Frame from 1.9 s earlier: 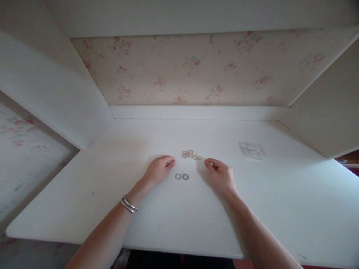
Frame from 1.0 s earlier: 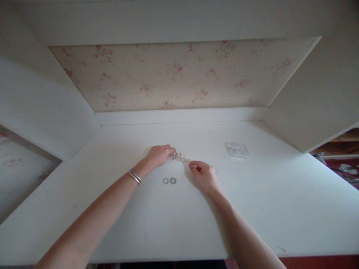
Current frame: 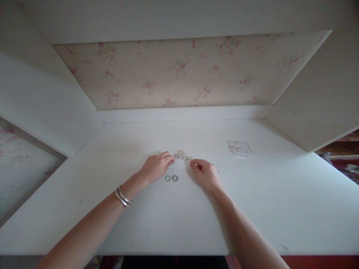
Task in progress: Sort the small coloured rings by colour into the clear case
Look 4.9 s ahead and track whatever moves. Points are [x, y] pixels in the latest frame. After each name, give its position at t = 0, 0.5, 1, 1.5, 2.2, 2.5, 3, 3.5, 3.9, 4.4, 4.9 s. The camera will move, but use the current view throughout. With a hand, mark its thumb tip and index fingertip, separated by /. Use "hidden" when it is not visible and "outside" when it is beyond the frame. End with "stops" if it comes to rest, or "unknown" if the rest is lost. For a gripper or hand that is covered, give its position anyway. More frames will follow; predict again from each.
purple-grey small ring: [173, 160] [176, 179] [175, 178] [175, 178] [175, 178] [175, 178] hidden hidden hidden hidden hidden
yellow small ring: [190, 158] [190, 158] [190, 158] [190, 160] [190, 164] [184, 172] [181, 178] [182, 178] [182, 178] [182, 178] hidden
yellow small ring: hidden hidden hidden hidden hidden hidden hidden [183, 155] [183, 156] [183, 170] [180, 178]
left hand: [173, 161]/[173, 162] [170, 180]/[175, 180] [166, 172]/[168, 174] [162, 171]/[164, 173] [161, 171]/[164, 173] [162, 170]/[164, 171] stops
right hand: [193, 163]/[190, 164] [193, 164]/[190, 164] [195, 163]/[192, 161] [192, 165]/[191, 165] [191, 166]/[189, 167] [185, 172]/[183, 174] [182, 178]/[180, 181] [186, 162]/[184, 160] [186, 159]/[184, 161] [186, 171]/[184, 172] [184, 181]/[179, 181]

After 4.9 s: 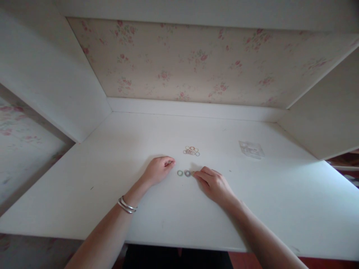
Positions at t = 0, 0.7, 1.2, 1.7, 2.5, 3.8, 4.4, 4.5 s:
yellow small ring: [187, 148] [187, 148] [185, 148] [188, 160] [196, 173] [194, 174] hidden hidden
yellow small ring: [196, 150] [196, 150] [196, 150] [196, 150] [196, 150] [202, 152] [194, 173] [194, 173]
left hand: [175, 163]/[176, 164] [184, 151]/[186, 152] [184, 149]/[185, 151] [187, 161]/[188, 164] [196, 171]/[195, 175] [178, 162]/[178, 162] stops
right hand: [199, 177]/[192, 177] [210, 163]/[205, 165] [212, 163]/[207, 164] [210, 162]/[206, 164] [210, 163]/[205, 165] [203, 151]/[202, 153] [199, 175]/[195, 175] [199, 175]/[194, 175]

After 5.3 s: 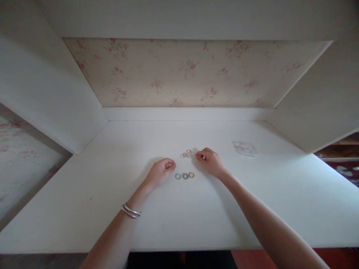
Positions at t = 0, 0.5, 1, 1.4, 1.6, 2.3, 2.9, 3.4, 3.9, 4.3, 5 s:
yellow small ring: [188, 155] [188, 153] [188, 153] [190, 150] [192, 150] [192, 176] stops
right hand: [197, 156]/[195, 157] [191, 152]/[189, 155] [189, 152]/[191, 154] [190, 150]/[191, 151] [194, 151]/[193, 152] [196, 179]/[193, 178] [197, 164]/[193, 164] [195, 177]/[191, 176] [195, 172]/[193, 174] [194, 172]/[191, 174] [195, 169]/[192, 171]

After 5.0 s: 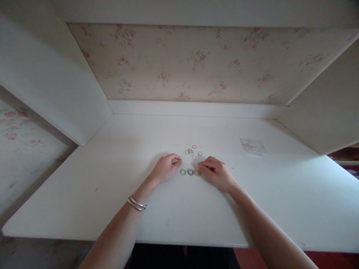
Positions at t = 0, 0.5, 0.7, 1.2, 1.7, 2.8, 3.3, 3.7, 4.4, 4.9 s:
pale pink small ring: [194, 157] [193, 157] [194, 158] [205, 170] [205, 172] [206, 174] [206, 174] hidden hidden hidden
pink small ring: hidden hidden hidden [192, 153] [192, 153] [195, 155] [204, 172] stops
blue small ring: [200, 153] [200, 153] [200, 153] [200, 153] [200, 153] [200, 153] [200, 153] [200, 153] [203, 156] [192, 172]
left hand: [181, 161]/[182, 162] [181, 161]/[182, 162] [180, 161]/[182, 162] [181, 161]/[182, 162] [181, 161]/[181, 162] [198, 156]/[197, 157] [206, 173]/[205, 173] [199, 161]/[198, 162] [174, 156]/[174, 158] [175, 157]/[176, 159]
right hand: [201, 166]/[197, 167] [196, 159]/[195, 162] [196, 158]/[195, 162] [208, 169]/[205, 172] [211, 170]/[207, 173] [218, 159]/[213, 160] [218, 160]/[212, 161] [215, 163]/[210, 162] [206, 158]/[203, 159] [198, 172]/[194, 174]

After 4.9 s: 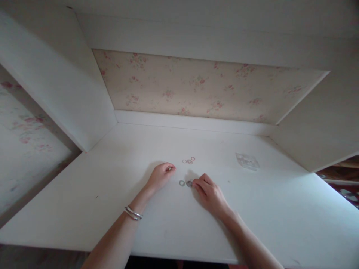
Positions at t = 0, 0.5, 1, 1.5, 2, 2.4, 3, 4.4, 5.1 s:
pale pink small ring: [185, 161] [185, 161] [185, 161] [186, 161] [192, 167] [204, 182] [203, 181] hidden hidden
pink small ring: [190, 161] [190, 161] [190, 161] [190, 161] [190, 161] [190, 161] [190, 161] [201, 178] [203, 185]
left hand: [176, 168]/[176, 170] [175, 168]/[176, 170] [178, 170]/[177, 171] [188, 162]/[187, 162] [195, 167]/[195, 170] [205, 182]/[205, 186] [183, 163]/[182, 163] [176, 166]/[177, 167] [177, 166]/[176, 166]
right hand: [197, 183]/[193, 185] [198, 183]/[193, 185] [214, 171]/[210, 171] [212, 170]/[207, 170] [212, 169]/[207, 169] [212, 170]/[207, 170] [211, 171]/[207, 170] [206, 179]/[202, 179] [207, 188]/[203, 187]

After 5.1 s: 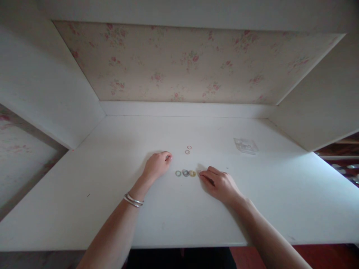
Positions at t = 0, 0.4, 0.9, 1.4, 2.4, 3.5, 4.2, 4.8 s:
pink small ring: [187, 152] [187, 152] [187, 153] [193, 158] [200, 173] [200, 173] hidden hidden
pale pink small ring: hidden hidden hidden hidden [190, 153] [188, 153] [201, 174] [200, 174]
left hand: [172, 157]/[171, 157] [172, 158]/[172, 158] [190, 154]/[190, 154] [195, 160]/[195, 161] [179, 159]/[179, 160] [171, 157]/[173, 158] stops
right hand: [203, 177]/[199, 177] [208, 172]/[204, 173] [215, 161]/[211, 161] [216, 161]/[211, 162] [215, 162]/[211, 162] [190, 153]/[190, 156] [206, 173]/[203, 174] [207, 173]/[204, 174]

